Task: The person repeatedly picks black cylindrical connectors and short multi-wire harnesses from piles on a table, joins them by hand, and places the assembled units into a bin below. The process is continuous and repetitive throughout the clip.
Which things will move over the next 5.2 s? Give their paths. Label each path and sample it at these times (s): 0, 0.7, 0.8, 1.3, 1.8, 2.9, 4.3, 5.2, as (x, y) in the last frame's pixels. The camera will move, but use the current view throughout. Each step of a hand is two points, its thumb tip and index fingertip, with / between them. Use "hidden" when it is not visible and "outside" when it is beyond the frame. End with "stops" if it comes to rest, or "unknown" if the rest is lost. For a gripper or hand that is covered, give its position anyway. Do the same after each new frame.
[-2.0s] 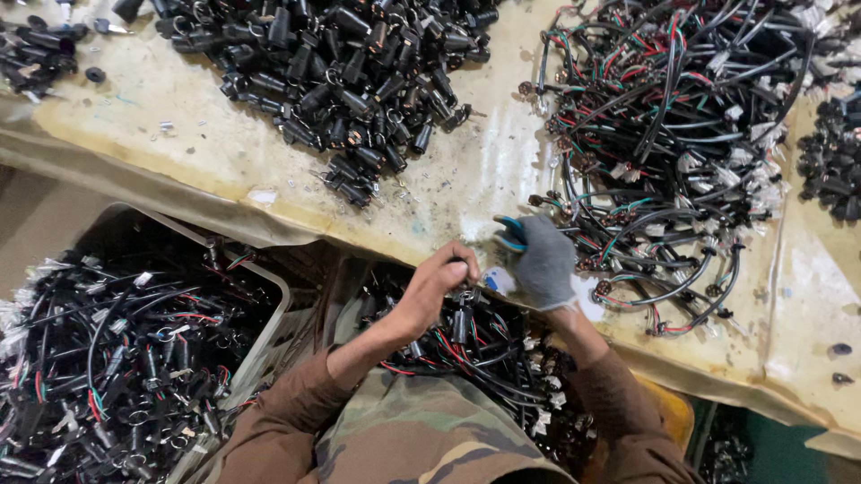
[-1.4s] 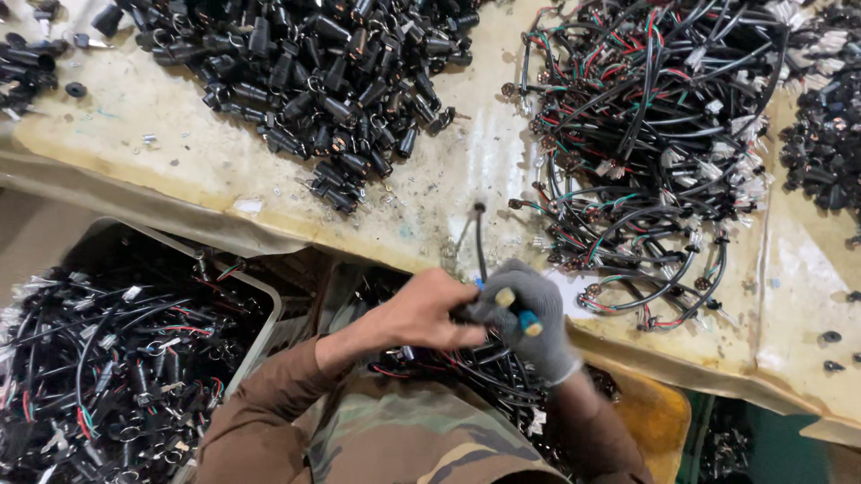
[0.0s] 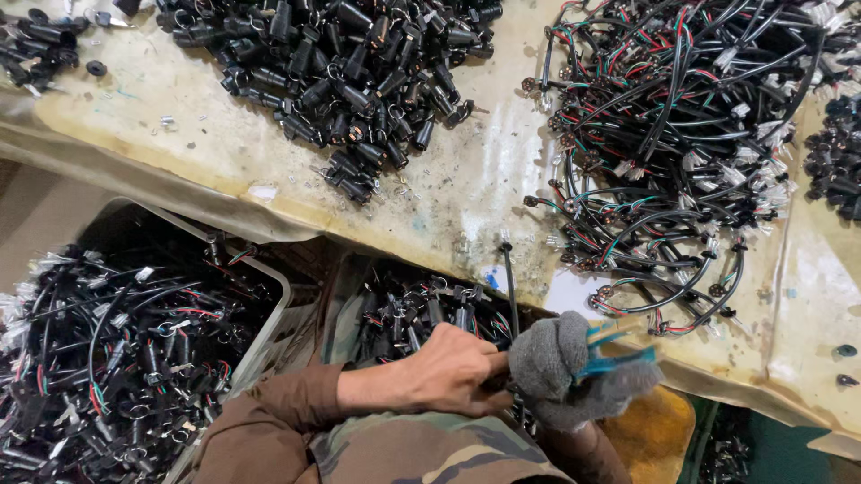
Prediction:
teal-handled pliers: (612, 350) (541, 206) (517, 200) (516, 239) (518, 241) (604, 336) (592, 286) (525, 262)
black cylindrical connector: hidden hidden hidden hidden (449, 213) (483, 334) hidden hidden
black cylindrical connector: hidden hidden hidden hidden hidden hidden (380, 146) (475, 273)
short black wire harness: hidden hidden hidden hidden hidden hidden (641, 142) (540, 207)
left hand: (504, 401)/(489, 371) (434, 381)/(470, 368) (411, 393)/(474, 370) (392, 153)/(406, 145) (432, 194)/(465, 206) (493, 346)/(490, 330) (386, 159)/(386, 131) (485, 295)/(491, 277)
right hand: (608, 359)/(580, 367) (521, 207)/(541, 202) (519, 197)/(527, 188) (506, 247)/(521, 226) (513, 248)/(526, 240) (573, 321)/(562, 330) (554, 252)/(560, 241) (502, 261)/(515, 248)

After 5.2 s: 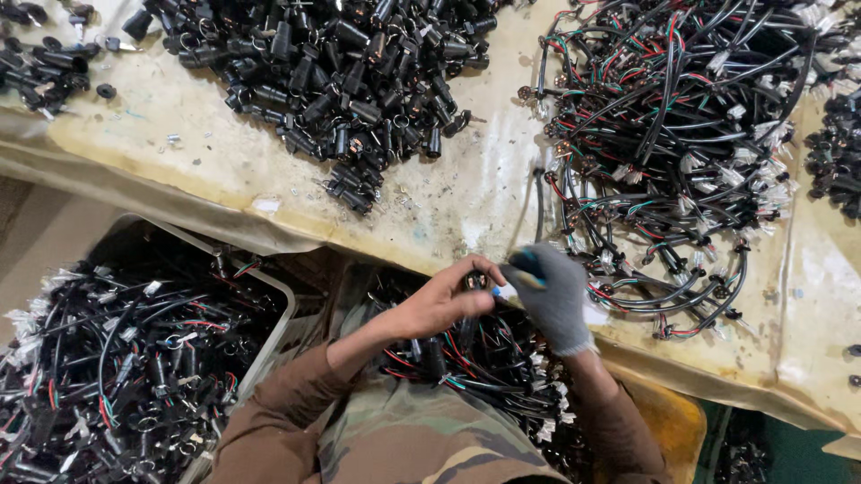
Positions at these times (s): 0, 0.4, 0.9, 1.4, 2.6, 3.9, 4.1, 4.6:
teal-handled pliers: (526, 270) (521, 316) (608, 332) (636, 323) (514, 270) (707, 372) (562, 340) (674, 360)
black cylindrical connector: (476, 282) (481, 331) (501, 371) (450, 383) hidden hidden hidden hidden
short black wire harness: (540, 215) (462, 248) (495, 282) (522, 352) hidden hidden hidden hidden
black cylindrical connector: hidden hidden hidden hidden (449, 167) (509, 292) (507, 326) (518, 358)
short black wire harness: hidden hidden hidden hidden hidden (663, 248) (535, 240) (540, 278)
left hand: (486, 304)/(493, 286) (487, 351)/(474, 332) (508, 387)/(506, 361) (469, 409)/(486, 393) (440, 161)/(447, 151) (521, 316)/(538, 288) (515, 359)/(518, 329) (526, 372)/(523, 341)
right hand: (503, 269)/(516, 256) (485, 339)/(486, 316) (645, 350)/(580, 354) (591, 301)/(601, 305) (511, 272)/(516, 248) (584, 328)/(605, 315) (546, 345)/(538, 328) (664, 392)/(633, 374)

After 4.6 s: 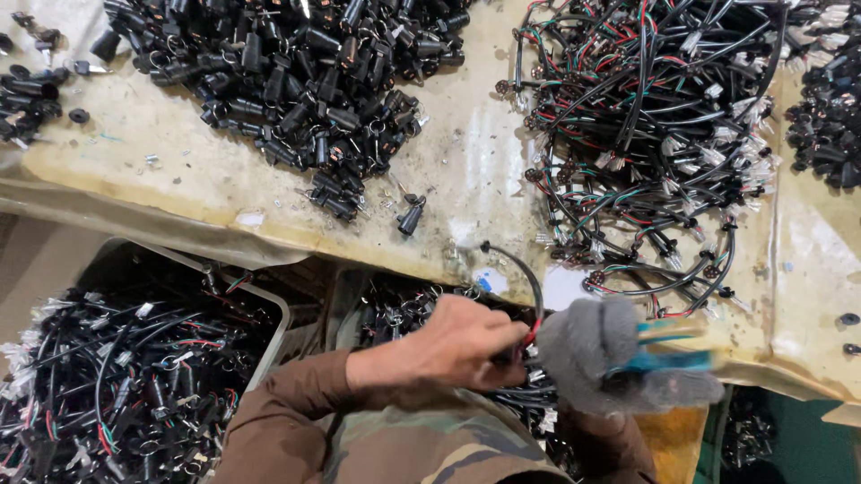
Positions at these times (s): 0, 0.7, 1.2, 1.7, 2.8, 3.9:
teal-handled pliers: (659, 347) (627, 292) (712, 279) (501, 259) (532, 321) (601, 373)
black cylindrical connector: (506, 355) (465, 254) (417, 222) (417, 222) (417, 222) hidden
short black wire harness: (525, 273) (521, 222) (489, 198) (489, 198) (489, 198) (500, 266)
black cylindrical connector: hidden hidden hidden (419, 172) (488, 318) hidden
left hand: (518, 368)/(512, 338) (475, 272)/(487, 247) (433, 224)/(426, 198) (427, 181)/(419, 159) (499, 338)/(494, 315) (485, 319)/(483, 304)
right hand: (650, 381)/(621, 364) (593, 282)/(614, 287) (683, 265)/(677, 261) (497, 259)/(503, 241) (503, 311)/(516, 301) (581, 376)/(554, 365)

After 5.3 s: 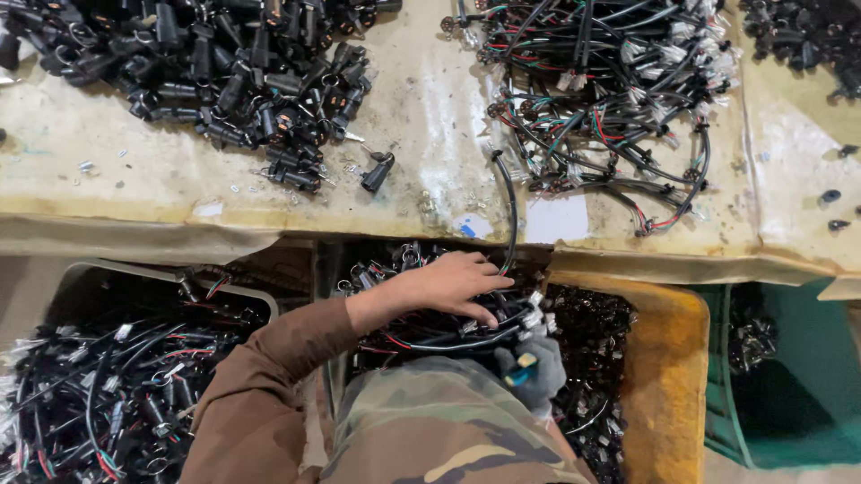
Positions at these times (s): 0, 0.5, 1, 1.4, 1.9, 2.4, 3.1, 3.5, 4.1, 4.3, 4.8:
teal-handled pliers: (521, 370) (578, 316) (605, 200) (608, 137) (476, 175) (483, 180) (471, 191) stops
short black wire harness: (513, 208) (525, 216) (507, 235) (509, 258) hidden hidden hidden hidden hidden hidden hidden
left hand: (492, 326)/(511, 281) (501, 312)/(514, 276) (473, 326)/(493, 313) (470, 353)/(502, 338) (446, 352)/(481, 345) (369, 177)/(297, 103) (314, 52)/(275, 9) (334, 107)/(308, 76) (301, 8)/(289, 6) (319, 30)/(291, 22) (338, 31)/(313, 14)
right hand: (497, 347)/(521, 346) (559, 290)/(575, 293) (586, 201)/(612, 184) (577, 141)/(594, 134) (469, 184)/(473, 168) (475, 187)/(479, 175) (465, 193)/(470, 175) (459, 192)/(469, 178) (461, 197)/(468, 175) (460, 197)/(467, 178) (465, 203)/(467, 179)

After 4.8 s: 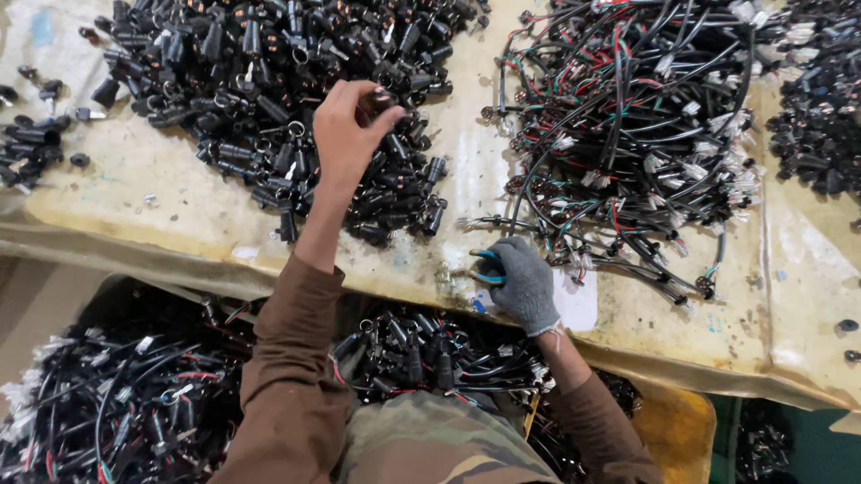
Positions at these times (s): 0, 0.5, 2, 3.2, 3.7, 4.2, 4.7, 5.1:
teal-handled pliers: (488, 266) (484, 274) (590, 363) (528, 279) (541, 264) (578, 259) (503, 347) (608, 370)
black cylindrical connector: (378, 104) (465, 304) (488, 407) hidden hidden hidden hidden hidden
black cylindrical connector: hidden hidden hidden (446, 238) (484, 324) (477, 339) (469, 363) (495, 404)
short black wire harness: hidden hidden hidden hidden hidden (616, 237) (441, 280) (476, 310)
left hand: (395, 113)/(376, 98) (447, 287)/(477, 293) (500, 429)/(501, 400) (449, 250)/(440, 230) (471, 320)/(499, 333) (491, 362)/(496, 349) (479, 386)/(477, 357) (506, 412)/(509, 373)
right hand: (485, 273)/(490, 252) (475, 300)/(482, 263) (585, 374)/(551, 387) (517, 285)/(520, 272) (537, 272)/(543, 253) (574, 248)/(571, 243) (475, 363)/(481, 338) (564, 380)/(562, 366)

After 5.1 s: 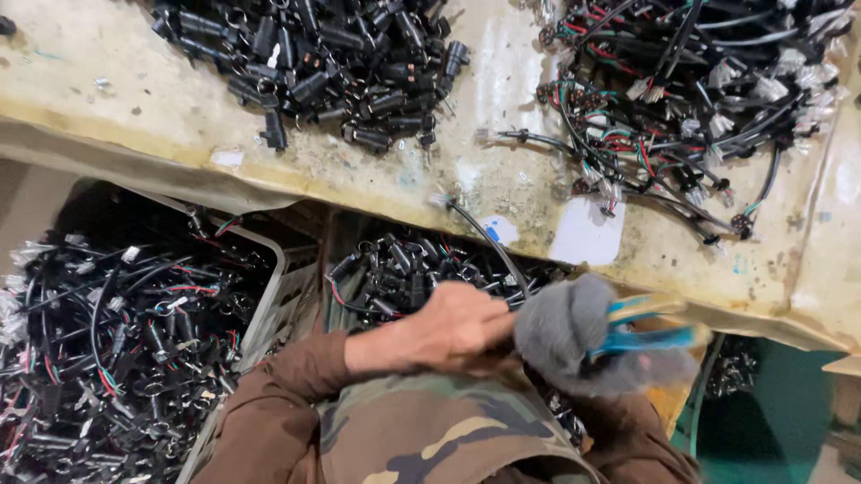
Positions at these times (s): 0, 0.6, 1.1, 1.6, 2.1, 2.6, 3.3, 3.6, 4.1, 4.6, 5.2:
teal-handled pliers: (643, 327) (659, 362) (665, 164) (565, 207) (519, 200) (549, 178) (541, 185) (498, 270) (502, 275) (502, 305) (504, 265)
black cylindrical connector: (500, 343) (499, 362) hidden hidden hidden hidden hidden hidden hidden hidden hidden
short black wire harness: (491, 245) (496, 255) (532, 347) hidden hidden hidden hidden hidden hidden hidden hidden
black cylindrical connector: (455, 59) (455, 59) (455, 59) (452, 53) (461, 205) (420, 227) (409, 228) (424, 250) (435, 260) (438, 264) (430, 251)
left hand: (511, 351)/(519, 313) (517, 379)/(519, 343) (450, 344)/(484, 326) (464, 64)/(455, 54) (484, 229)/(473, 190) (430, 219)/(442, 223) (421, 222)/(430, 226) (431, 249)/(446, 252) (446, 248)/(458, 255) (457, 240)/(464, 249) (440, 234)/(445, 241)
right hand: (590, 333)/(587, 317) (634, 343)/(604, 337) (645, 151)/(664, 168) (557, 200)/(558, 186) (507, 211)/(515, 188) (529, 184)/(525, 193) (525, 190)/(533, 193) (457, 277)/(470, 260) (463, 273)/(472, 264) (477, 267)/(486, 272) (464, 270)/(472, 261)

